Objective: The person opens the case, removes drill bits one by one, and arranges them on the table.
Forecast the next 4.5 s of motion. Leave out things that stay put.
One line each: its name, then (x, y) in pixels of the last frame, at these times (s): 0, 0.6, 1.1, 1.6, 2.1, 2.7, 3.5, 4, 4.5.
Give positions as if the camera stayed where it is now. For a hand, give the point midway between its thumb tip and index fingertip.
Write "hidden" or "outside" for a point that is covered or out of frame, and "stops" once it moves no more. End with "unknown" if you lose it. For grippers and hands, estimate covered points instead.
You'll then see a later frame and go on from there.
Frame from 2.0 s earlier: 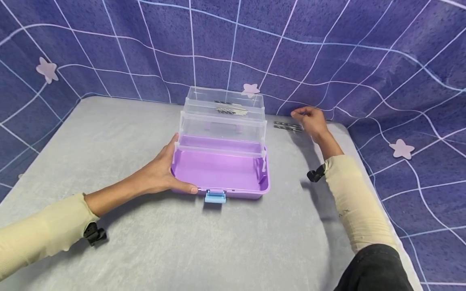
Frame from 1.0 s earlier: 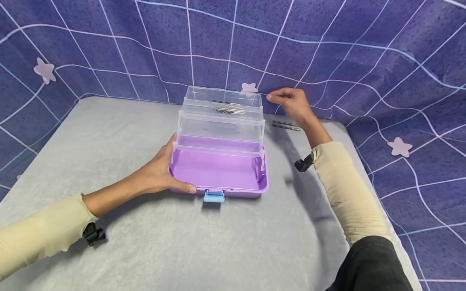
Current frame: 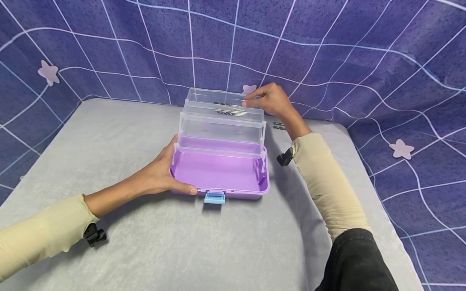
dark fluted drill bit: (226, 104) (227, 105) (228, 103) (233, 93) (241, 94) (249, 98) (252, 98) (251, 98) (255, 99)
right hand: (239, 102) (234, 103) (237, 102) (242, 97) (249, 97) (258, 100) (262, 99) (261, 98) (265, 100)

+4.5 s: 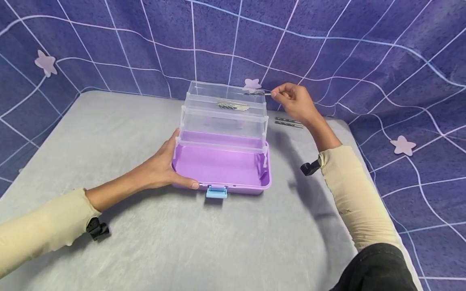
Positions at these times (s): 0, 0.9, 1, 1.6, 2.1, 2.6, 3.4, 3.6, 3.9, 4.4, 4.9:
dark fluted drill bit: (258, 94) (277, 100) (279, 101) (288, 113) (289, 123) (288, 127) stops
right hand: (268, 94) (285, 101) (287, 103) (294, 115) (295, 125) (295, 128) (295, 129) (295, 128) (295, 127) (288, 120) (281, 110)

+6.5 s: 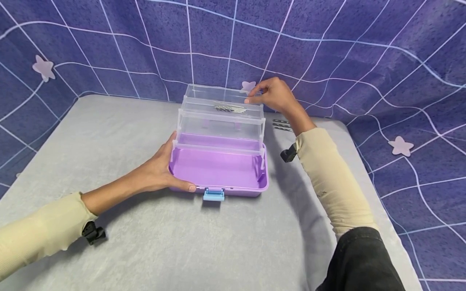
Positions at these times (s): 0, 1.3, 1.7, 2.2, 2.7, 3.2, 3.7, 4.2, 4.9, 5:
thin silver drill bit: hidden (229, 102) (229, 98) (231, 97) (237, 95) (242, 92) (247, 91) (256, 97) (271, 102) (273, 102)
right hand: (242, 99) (238, 100) (238, 101) (241, 98) (246, 93) (253, 92) (258, 92) (267, 97) (282, 102) (284, 103)

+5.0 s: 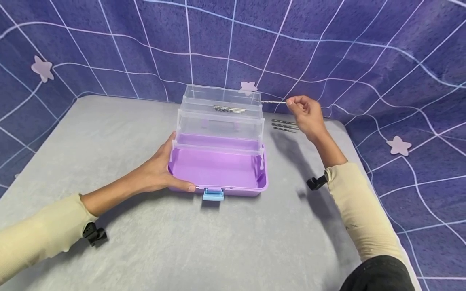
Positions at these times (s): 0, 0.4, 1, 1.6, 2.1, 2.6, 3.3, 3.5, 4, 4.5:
thin silver drill bit: (272, 102) (276, 103) (283, 109) (284, 126) (284, 133) (286, 133) (281, 133) stops
right hand: (283, 103) (288, 104) (296, 111) (296, 126) (295, 133) (293, 135) (294, 129) (291, 125) (279, 115) (268, 106)

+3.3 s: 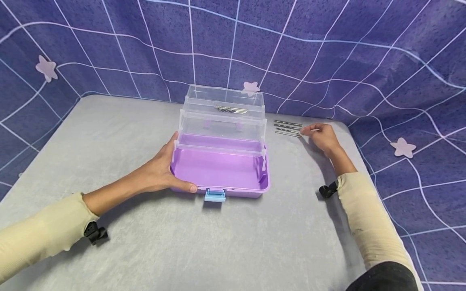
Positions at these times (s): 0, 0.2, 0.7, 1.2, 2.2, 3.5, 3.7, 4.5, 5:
thin silver drill bit: hidden hidden hidden hidden hidden (230, 110) (231, 109) (233, 108) (239, 105)
right hand: (297, 130) (294, 125) (282, 115) (271, 107) (243, 109) (239, 111) (240, 111) (243, 108) (249, 105)

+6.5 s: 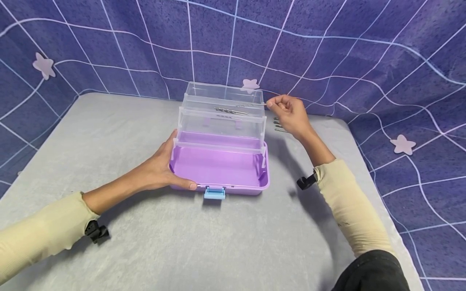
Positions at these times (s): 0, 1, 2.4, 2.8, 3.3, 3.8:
thin silver drill bit: (251, 105) (274, 110) (291, 130) (288, 133) (288, 136) (287, 137)
right hand: (263, 104) (284, 108) (301, 127) (297, 129) (297, 136) (296, 136)

